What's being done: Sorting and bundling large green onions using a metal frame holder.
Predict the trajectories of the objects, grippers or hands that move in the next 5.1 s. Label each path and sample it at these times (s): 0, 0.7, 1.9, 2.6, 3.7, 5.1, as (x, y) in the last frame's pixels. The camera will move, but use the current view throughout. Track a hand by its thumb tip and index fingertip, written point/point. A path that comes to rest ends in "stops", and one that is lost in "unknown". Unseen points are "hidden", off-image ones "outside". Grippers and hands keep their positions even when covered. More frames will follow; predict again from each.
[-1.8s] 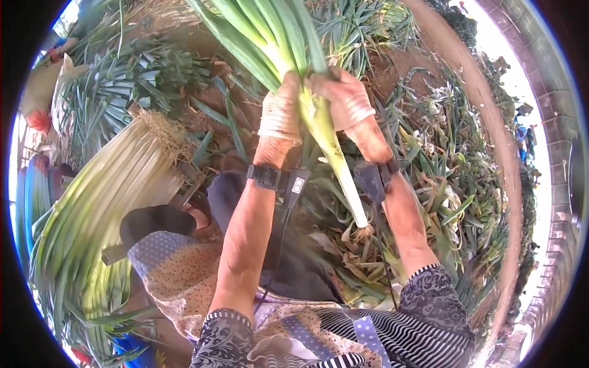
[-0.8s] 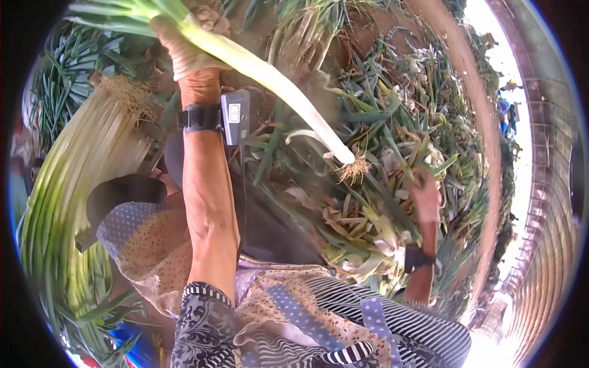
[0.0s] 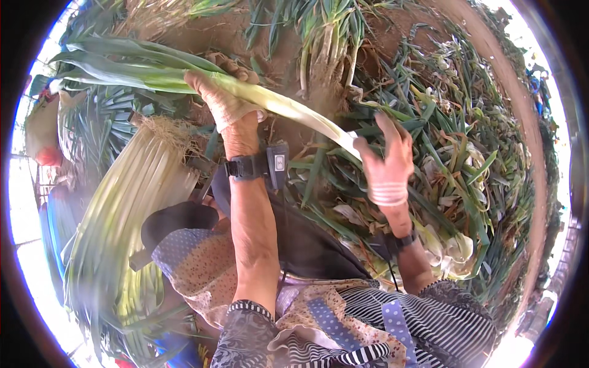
large green onion: (253, 94) (264, 108) (265, 119) (273, 110) (297, 76) (301, 58)
left hand: (177, 79)/(219, 60) (176, 89)/(240, 36) (168, 83)/(217, 45) (193, 84)/(238, 47) (257, 56)/(285, 48) (293, 64)/(316, 65)
right hand: (352, 144)/(378, 118) (330, 114)/(336, 93) (414, 234)/(418, 232) (394, 209)/(391, 205) (385, 184)/(356, 215) (362, 175)/(363, 168)

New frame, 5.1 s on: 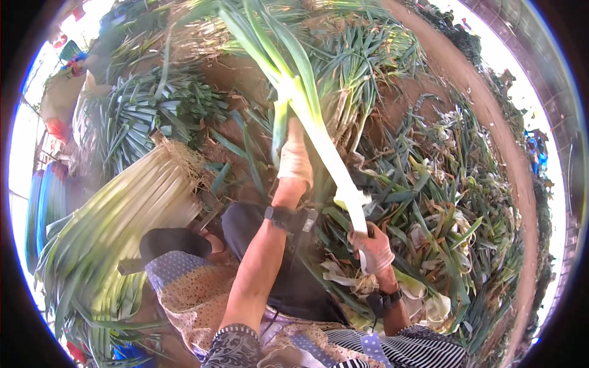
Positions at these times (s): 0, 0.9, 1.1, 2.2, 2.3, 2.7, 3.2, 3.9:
large green onion: (311, 124) (325, 127) (304, 152) (301, 172) (292, 173) (287, 175) (275, 168) (250, 190)
left hand: (303, 129)/(322, 132) (330, 146)/(326, 134) (314, 127)/(305, 120) (255, 112)/(278, 126) (240, 115)/(264, 123) (224, 107)/(247, 111) (209, 107)/(233, 112) (160, 181)/(207, 155)
right hand: (348, 234)/(350, 228) (304, 144)/(305, 138) (388, 110)/(376, 93) (349, 238)/(351, 224) (353, 247)/(354, 237) (385, 278)/(385, 272) (433, 295)/(431, 294) (316, 204)/(339, 179)

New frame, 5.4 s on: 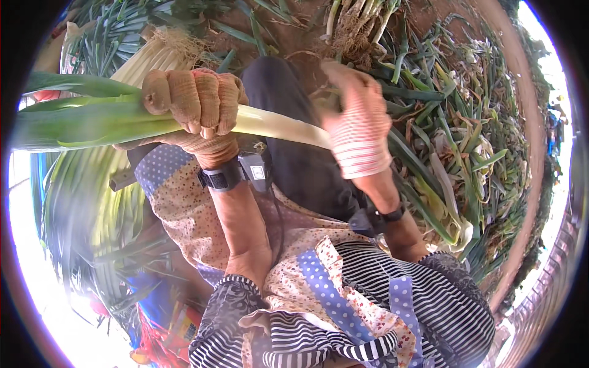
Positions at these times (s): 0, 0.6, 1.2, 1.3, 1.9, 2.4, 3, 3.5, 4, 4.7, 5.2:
large green onion: (235, 120) (235, 111) (235, 101) (237, 101) (225, 112) (234, 126) (235, 108) (229, 102) (244, 88) (199, 93) (162, 89)
left hand: (121, 148)/(160, 115) (122, 128)/(165, 99) (125, 84)/(178, 60) (123, 89)/(174, 64) (105, 149)/(147, 106) (119, 133)/(140, 132) (97, 122)/(154, 80) (156, 63)/(165, 72) (181, 54)/(187, 61) (121, 97)/(142, 74) (105, 102)/(128, 71)
right hand: (325, 101)/(329, 65) (350, 95)/(354, 75) (359, 150)/(372, 125) (364, 155)/(375, 132) (335, 99)/(328, 79) (361, 130)/(366, 116) (381, 137)/(383, 133) (345, 152)/(364, 119) (388, 162)/(390, 154) (358, 147)/(368, 119) (292, 115)/(298, 65)

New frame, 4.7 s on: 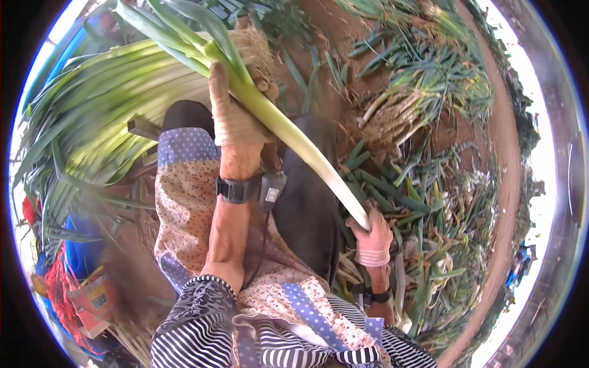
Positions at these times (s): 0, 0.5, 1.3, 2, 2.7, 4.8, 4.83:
large green onion: (267, 112) (249, 88) (174, 102) (104, 309) (246, 352) hidden hidden
left hand: (217, 65)/(243, 62) (211, 57)/(240, 51) (88, 65)/(120, 51) (100, 356)/(101, 349) outside (347, 63)/(352, 75) (345, 62)/(351, 75)
right hand: (349, 223)/(368, 205) (321, 174)/(349, 141) (315, 195)/(330, 170) (316, 59)/(321, 45) (222, 38)/(228, 28) (351, 119)/(354, 124) (349, 116)/(353, 121)

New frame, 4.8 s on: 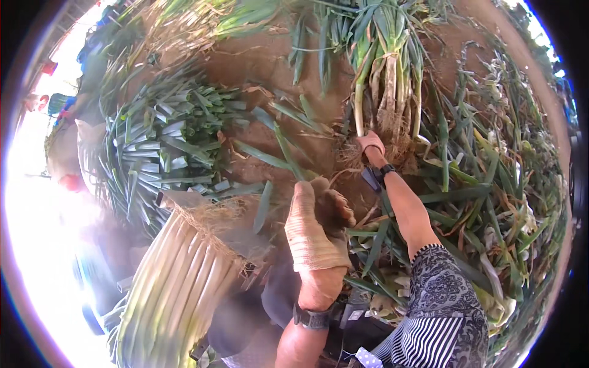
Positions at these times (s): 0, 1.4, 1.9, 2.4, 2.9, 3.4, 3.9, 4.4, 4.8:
large green onion: (363, 74) (447, 207) (428, 212) (389, 206) (403, 215) (430, 184) (427, 151) (402, 170) (385, 222)
left hand: (300, 186)/(322, 186) (444, 182)/(436, 161) (407, 177)/(408, 163) (327, 167)/(345, 148) (353, 197)/(374, 162) (441, 197)/(426, 158) (451, 200)/(444, 208) (321, 192)/(368, 174) (329, 239)/(353, 173)
right hand: (356, 139)/(363, 139) (462, 233)/(462, 225) (490, 282)/(482, 281) (488, 324)/(493, 318) (439, 261)/(456, 226) (437, 250)/(446, 232) (448, 222)/(462, 205) (447, 245)/(458, 229) (434, 253)/(458, 239)

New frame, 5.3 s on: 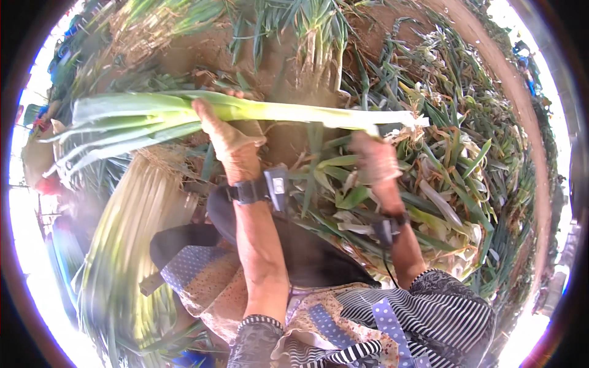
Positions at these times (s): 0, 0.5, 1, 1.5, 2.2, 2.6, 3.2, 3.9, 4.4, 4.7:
large green onion: (253, 110) (252, 107) (248, 109) (251, 114) (261, 153) (268, 155) (251, 145) (277, 137) (265, 142) (262, 137)
left hand: (193, 102)/(210, 92) (203, 93)/(226, 83) (205, 111)/(248, 88) (191, 125)/(250, 98) (157, 129)/(210, 108) (156, 129)/(203, 104) (134, 112)/(178, 92) (194, 106)/(206, 106) (197, 99)/(209, 105) (193, 95)/(204, 108)
right hand: (351, 145)/(348, 142) (442, 166)/(457, 156) (305, 90)/(310, 74) (287, 141)/(289, 122) (388, 202)/(391, 201) (415, 213)/(417, 214) (370, 209)/(366, 193) (371, 228)/(370, 209) (437, 276)/(432, 254) (421, 216)/(437, 192)

